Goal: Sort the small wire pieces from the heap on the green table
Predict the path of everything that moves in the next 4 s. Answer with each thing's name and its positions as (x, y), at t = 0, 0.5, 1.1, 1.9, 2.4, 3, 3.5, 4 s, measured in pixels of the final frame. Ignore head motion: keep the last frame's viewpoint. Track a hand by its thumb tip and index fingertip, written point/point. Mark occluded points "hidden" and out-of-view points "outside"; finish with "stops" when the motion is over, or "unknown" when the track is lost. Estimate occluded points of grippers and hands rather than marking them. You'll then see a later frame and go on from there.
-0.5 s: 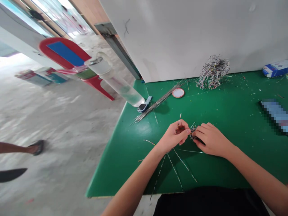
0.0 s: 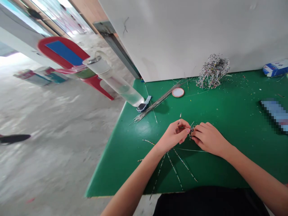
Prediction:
left hand: (191, 130)/(188, 130) (193, 132)/(192, 132) stops
right hand: (193, 137)/(192, 138) (200, 123)/(199, 127) (199, 126)/(198, 128) (199, 126)/(199, 129) (199, 126)/(199, 129) (198, 126)/(199, 129) (198, 126)/(199, 129) (195, 130)/(196, 132)

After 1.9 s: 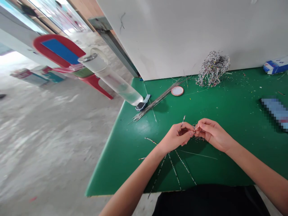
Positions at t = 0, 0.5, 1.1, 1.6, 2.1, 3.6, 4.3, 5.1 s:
left hand: (195, 132)/(193, 134) (194, 133)/(193, 134) (195, 132)/(194, 133) (195, 132)/(194, 133) (194, 131)/(193, 132) (195, 133)/(192, 134) (194, 132)/(198, 126) (195, 133)/(193, 132)
right hand: (199, 124)/(199, 128) (198, 125)/(199, 128) (198, 124)/(199, 128) (198, 124)/(199, 127) (195, 129)/(196, 131) (199, 125)/(198, 128) (201, 121)/(199, 123) (199, 125)/(196, 127)

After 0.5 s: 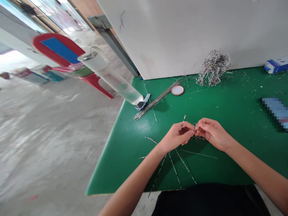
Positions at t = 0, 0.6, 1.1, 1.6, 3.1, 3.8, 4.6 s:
left hand: (195, 132)/(193, 133) (195, 132)/(194, 133) (195, 131)/(194, 133) (194, 130)/(193, 131) (195, 133)/(192, 133) (194, 132)/(198, 126) (195, 132)/(193, 132)

